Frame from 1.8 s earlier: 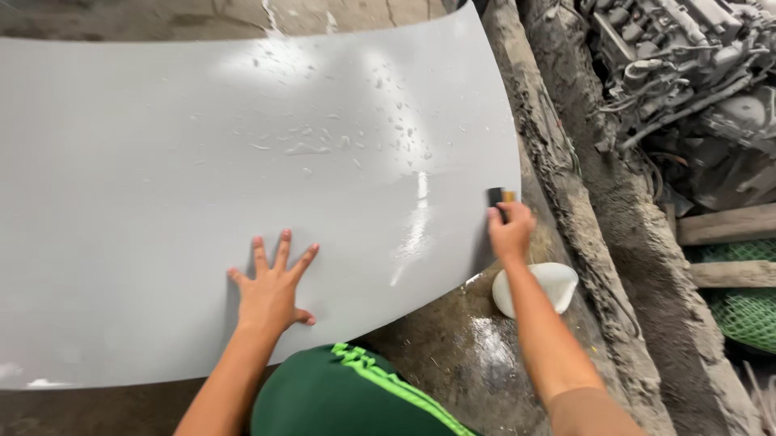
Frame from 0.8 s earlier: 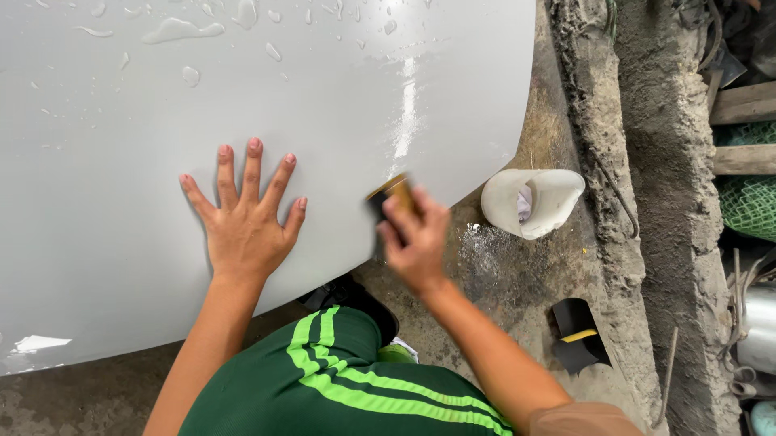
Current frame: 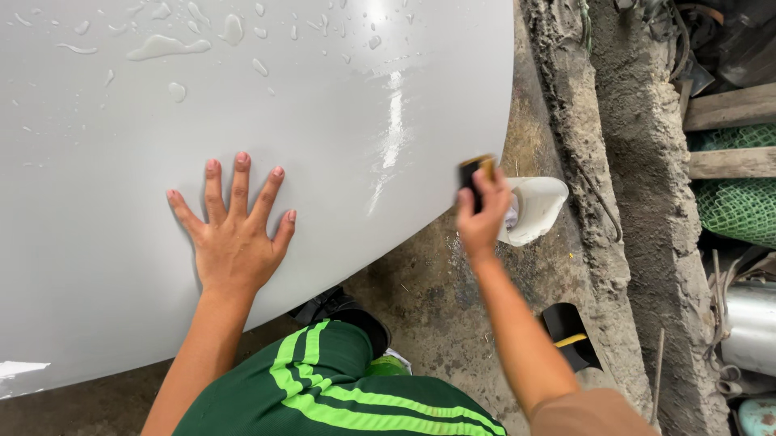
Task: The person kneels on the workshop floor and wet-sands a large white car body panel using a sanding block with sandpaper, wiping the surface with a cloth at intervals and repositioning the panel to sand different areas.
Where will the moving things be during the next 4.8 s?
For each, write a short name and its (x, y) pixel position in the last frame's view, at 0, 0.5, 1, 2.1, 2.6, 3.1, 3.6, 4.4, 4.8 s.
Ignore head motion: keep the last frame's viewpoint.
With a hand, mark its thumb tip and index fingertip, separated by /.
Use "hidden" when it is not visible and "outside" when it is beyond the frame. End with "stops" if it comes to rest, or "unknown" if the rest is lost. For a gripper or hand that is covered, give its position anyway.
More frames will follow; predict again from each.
tan sanding block: (486, 168) (385, 198) (413, 184) (496, 51) (437, 71) (293, 134) (395, 106) (298, 213) (453, 134)
black sandpaper sheet with yellow backing: (469, 179) (368, 211) (397, 195) (483, 46) (421, 77) (272, 147) (379, 111) (279, 226) (437, 133)
left hand: (288, 213)/(279, 172) (293, 212)/(284, 170) (290, 212)/(281, 171) (284, 220)/(273, 179) (287, 217)/(275, 176) (272, 214)/(236, 174) (260, 211)/(240, 177) (230, 216)/(213, 189) (231, 217)/(214, 190)
right hand: (462, 194)/(476, 173) (372, 230)/(378, 207) (398, 216)/(405, 191) (478, 59)/(492, 41) (423, 100)/(425, 81) (291, 169)/(286, 142) (372, 129)/(380, 104) (292, 242)/(286, 221) (428, 144)/(441, 127)

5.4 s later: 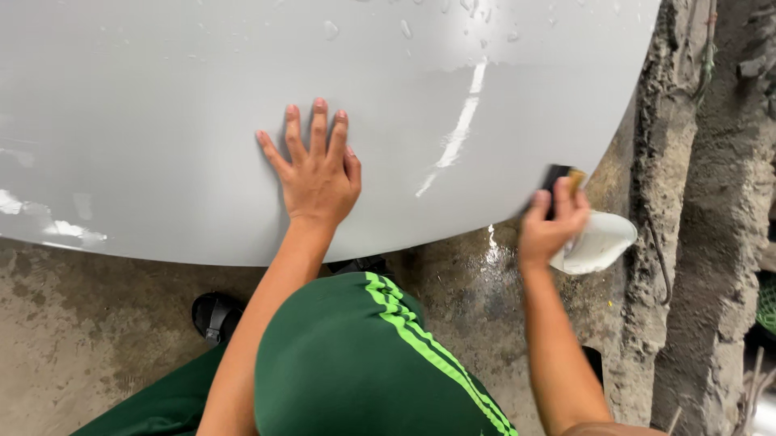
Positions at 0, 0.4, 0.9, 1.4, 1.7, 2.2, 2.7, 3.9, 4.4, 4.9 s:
tan sanding block: (574, 182) (522, 202) (471, 205) (490, 206) (620, 150) (586, 130) (456, 173) (443, 103) (585, 67) (642, 61)
black sandpaper sheet with yellow backing: (555, 183) (503, 206) (451, 214) (470, 215) (603, 152) (566, 132) (434, 180) (421, 111) (563, 67) (623, 59)
right hand: (540, 191)/(561, 174) (492, 218)/(511, 204) (457, 231)/(463, 212) (468, 229)/(479, 214) (593, 163)/(609, 153) (555, 152)/(571, 136) (438, 202)/(449, 182) (430, 134)/(434, 113) (550, 87)/(564, 72) (612, 67)/(628, 53)

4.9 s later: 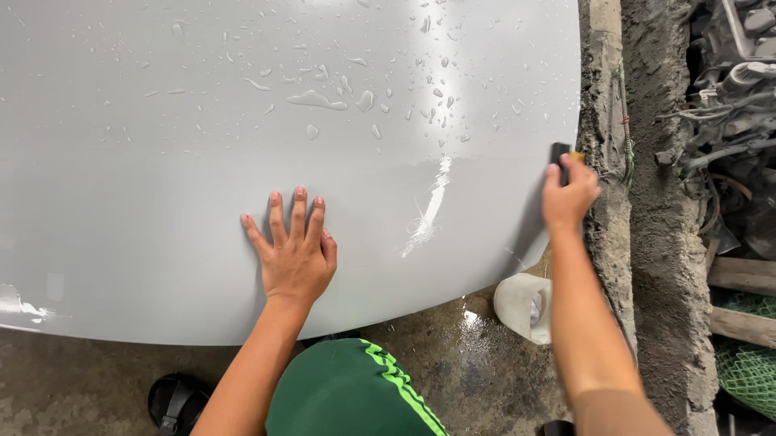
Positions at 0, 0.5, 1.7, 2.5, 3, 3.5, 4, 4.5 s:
tan sanding block: (576, 160) (520, 175) (528, 245) (504, 272) (520, 257) (464, 238) (289, 231) (308, 173)
black sandpaper sheet with yellow backing: (560, 157) (502, 174) (512, 248) (487, 276) (504, 262) (450, 247) (270, 242) (289, 181)
left hand: (322, 233)/(317, 202) (316, 236)/(312, 208) (318, 234)/(314, 202) (317, 234)/(313, 202) (241, 239)/(218, 199) (233, 238)/(207, 200) (227, 239)/(209, 200) (226, 239)/(207, 201)
right hand: (552, 164)/(564, 153) (498, 190)/(503, 177) (505, 260)/(515, 247) (475, 290)/(492, 277) (490, 269)/(505, 253) (443, 261)/(451, 240) (287, 264)/(284, 243) (293, 204)/(293, 184)

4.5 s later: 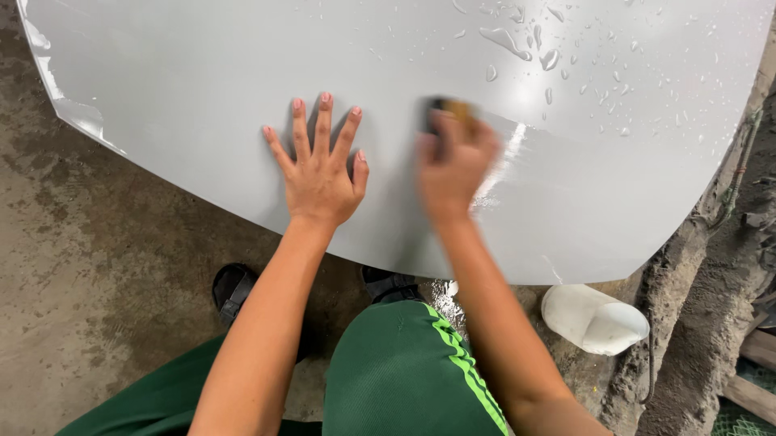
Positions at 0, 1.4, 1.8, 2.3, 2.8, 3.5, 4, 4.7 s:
tan sanding block: (458, 115) (486, 120) (389, 82) (406, 90) (452, 127) (363, 133) (381, 195) (415, 249)
black sandpaper sheet with yellow backing: (435, 116) (473, 138) (372, 99) (395, 109) (438, 146) (349, 147) (368, 206) (405, 259)
left hand: (357, 155)/(357, 109) (359, 152)/(314, 103) (358, 152)/(299, 107) (353, 152)/(300, 106) (325, 147)/(293, 117) (269, 177)/(244, 102) (244, 199)/(248, 121) (261, 194)/(265, 114)
right hand: (429, 142)/(439, 121) (480, 156)/(472, 136) (394, 126)/(381, 101) (404, 131)/(393, 108) (447, 164)/(438, 142) (370, 174)/(358, 152) (383, 224)/(372, 207) (415, 269)/(401, 261)

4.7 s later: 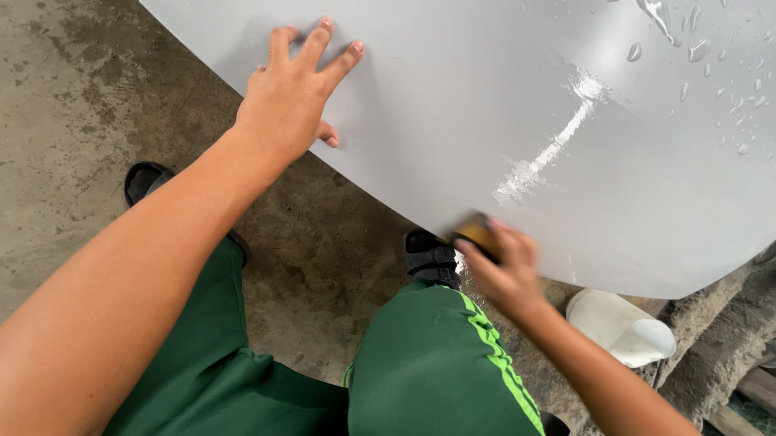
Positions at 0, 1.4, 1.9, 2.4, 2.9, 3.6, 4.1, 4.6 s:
tan sanding block: (478, 234) (464, 205) (481, 212) (215, 0) (478, 181) (378, 89) outside (392, 146)
black sandpaper sheet with yellow backing: (464, 242) (448, 219) (465, 228) (205, 28) (461, 199) (362, 114) (212, 24) (378, 165)
left hand: (329, 141)/(359, 49) (299, 66)/(288, 1) outside unknown
right hand: (472, 255)/(462, 244) (447, 229)/(444, 213) (456, 229)/(453, 208) (220, 54)/(192, 15) (461, 210)/(456, 187) (366, 130)/(359, 103) (232, 48)/(204, 9) (379, 175)/(371, 152)

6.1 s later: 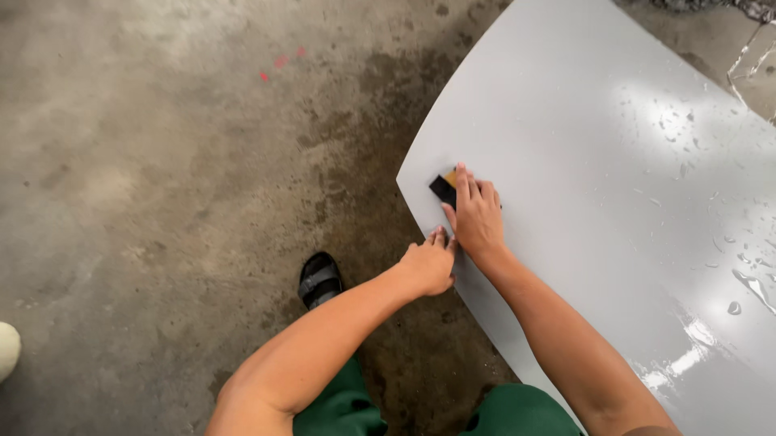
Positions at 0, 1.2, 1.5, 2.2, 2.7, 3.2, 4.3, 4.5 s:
tan sanding block: (453, 180) (610, 267) (604, 362) (592, 379) (618, 411) (628, 418) (708, 402) (629, 407)
black sandpaper sheet with yellow backing: (444, 191) (566, 278) (542, 337) (537, 344) (532, 356) (533, 353) (566, 337) (533, 339)
left hand: (451, 280)/(451, 236) (567, 264)/(585, 239) (543, 317)/(564, 298) (534, 316)/(568, 301) (520, 313)/(572, 314) (521, 306)/(573, 312) (517, 285)/(569, 297) (518, 297)/(568, 306)
right hand: (447, 207)/(460, 170) (686, 318)/(756, 220) outside/(652, 325) outside/(574, 323) outside/(600, 364) outside/(631, 370) outside outside/(666, 364)

